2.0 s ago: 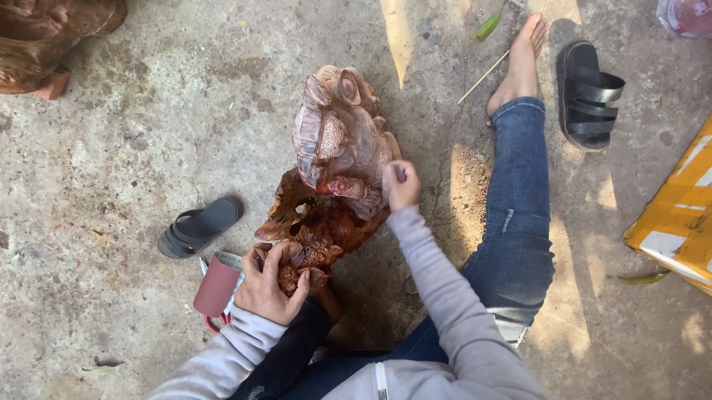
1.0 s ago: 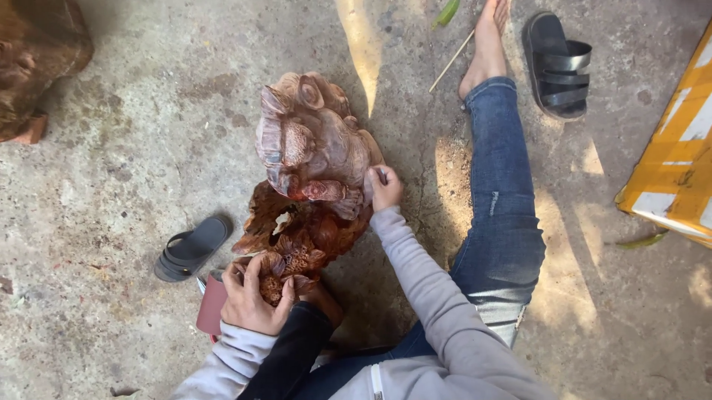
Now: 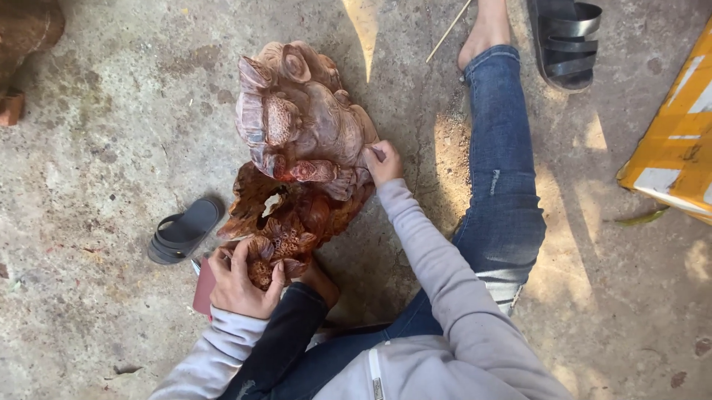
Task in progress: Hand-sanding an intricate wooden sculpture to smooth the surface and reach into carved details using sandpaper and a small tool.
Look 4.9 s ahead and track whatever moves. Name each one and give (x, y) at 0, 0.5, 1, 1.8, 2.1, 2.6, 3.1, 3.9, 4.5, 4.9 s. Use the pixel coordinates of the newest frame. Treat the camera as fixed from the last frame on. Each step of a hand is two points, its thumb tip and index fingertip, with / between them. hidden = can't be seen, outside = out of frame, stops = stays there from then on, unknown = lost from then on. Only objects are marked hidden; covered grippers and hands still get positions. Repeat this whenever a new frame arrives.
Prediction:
small folded sandpaper piece: (377, 153) (389, 163) (388, 150) (363, 119) (372, 136) (371, 115) (369, 107) (375, 120) stops
right hand: (366, 152)/(372, 151) (380, 156)/(382, 158) (379, 146)/(380, 149) (353, 117)/(359, 117) (363, 133)/(367, 135) (361, 116)/(365, 116) (358, 110)/(360, 103) (363, 121)/(364, 115) stops

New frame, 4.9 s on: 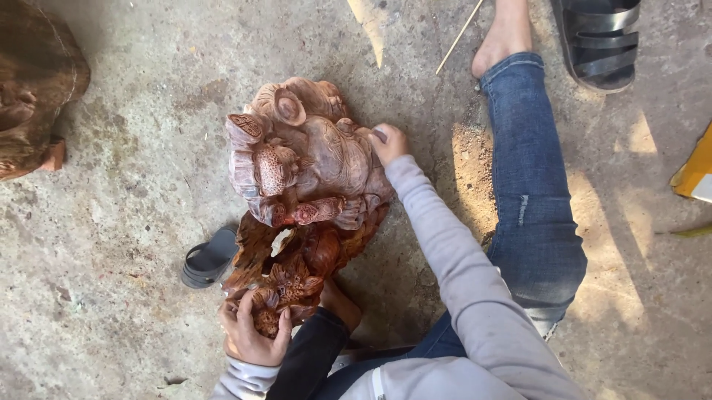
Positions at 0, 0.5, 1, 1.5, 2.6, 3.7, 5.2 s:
small folded sandpaper piece: (378, 136) (390, 159) (391, 164) (396, 160) (399, 190) (395, 193) (400, 196)
right hand: (370, 137)/(372, 135) (379, 162)/(381, 161) (382, 157)/(380, 156) (392, 160)/(388, 157) (388, 187)/(393, 186) (381, 188)/(387, 189) (385, 193)/(395, 193)

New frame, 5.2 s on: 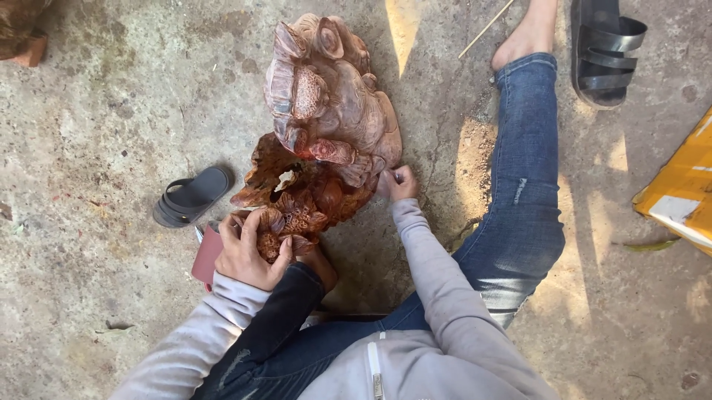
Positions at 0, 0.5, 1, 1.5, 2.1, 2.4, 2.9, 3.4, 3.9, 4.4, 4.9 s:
right hand: (383, 171)/(392, 173) (380, 175)/(385, 177) (395, 163)/(396, 165) (398, 160)/(403, 158) (385, 176)/(394, 163) (374, 166)/(389, 162) (374, 172)/(389, 164) (381, 172)/(396, 161) (377, 171)/(394, 160) (405, 160)/(410, 151) (399, 162)/(410, 141)

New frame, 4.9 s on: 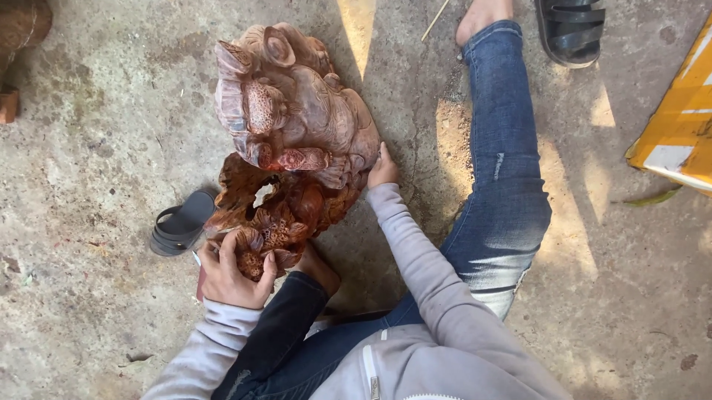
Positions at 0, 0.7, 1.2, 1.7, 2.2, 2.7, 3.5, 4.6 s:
carved wooden sculpture: (291, 153) (292, 155) (288, 152) (287, 154) (281, 166) (277, 168) (270, 163) (279, 159)
small folded sandpaper piece: hidden hidden hidden hidden (348, 155) (353, 132) (334, 126) (331, 141)
right hand: (376, 162)/(383, 140) (369, 158)/(370, 136) (369, 156)/(367, 134) (342, 144)/(333, 112) (347, 165)/(342, 146) (343, 132)/(340, 126) (324, 125)/(328, 122) (329, 135)/(328, 134)

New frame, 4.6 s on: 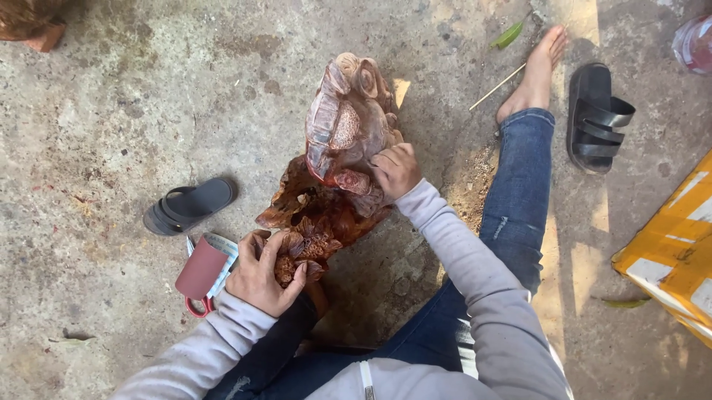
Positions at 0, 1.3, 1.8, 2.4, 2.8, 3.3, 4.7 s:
small folded sandpaper piece: (375, 168) (387, 173) (402, 157) (383, 180) (379, 178) (379, 175) (409, 161)
right hand: (374, 162)/(375, 160) (378, 168)/(386, 172) (393, 157)/(400, 163) (379, 177)/(380, 176) (382, 175)/(382, 174) (380, 174)/(378, 171) (399, 156)/(402, 154)

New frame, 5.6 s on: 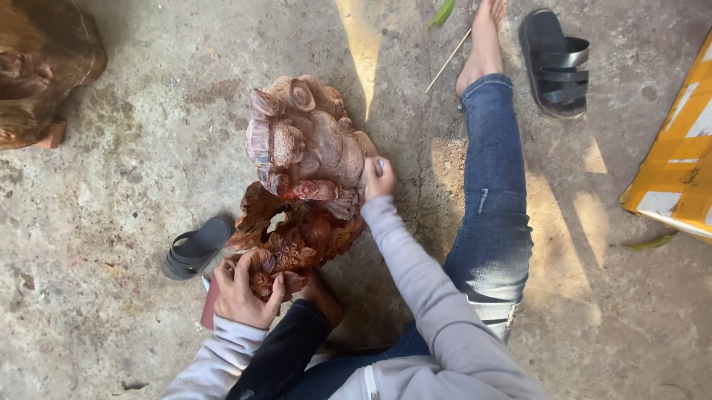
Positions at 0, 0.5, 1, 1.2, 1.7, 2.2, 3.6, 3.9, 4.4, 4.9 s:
carved wooden sculpture: (304, 187) (302, 182) (306, 185) (306, 185) (306, 188) (302, 192) (294, 197) stops
small folded sandpaper piece: (378, 167) (371, 172) (364, 176) (368, 148) (348, 157) (330, 164) (352, 184) (324, 179) (327, 191) (337, 169)
left hand: (281, 277)/(250, 250) (278, 277)/(249, 251) (282, 275)/(253, 248) (285, 274)/(255, 246) (288, 275)/(259, 246) (287, 280)/(258, 249) (292, 279)/(265, 247) (293, 280)/(266, 248) stops
right hand: (367, 162)/(370, 160) (361, 165)/(364, 163) (354, 169)/(359, 167) (353, 149)/(357, 148) (335, 152)/(339, 154) (321, 163)/(324, 164) (334, 183)/(337, 176) (312, 181)/(314, 177) (313, 186)/(316, 184) (325, 170)/(331, 169)

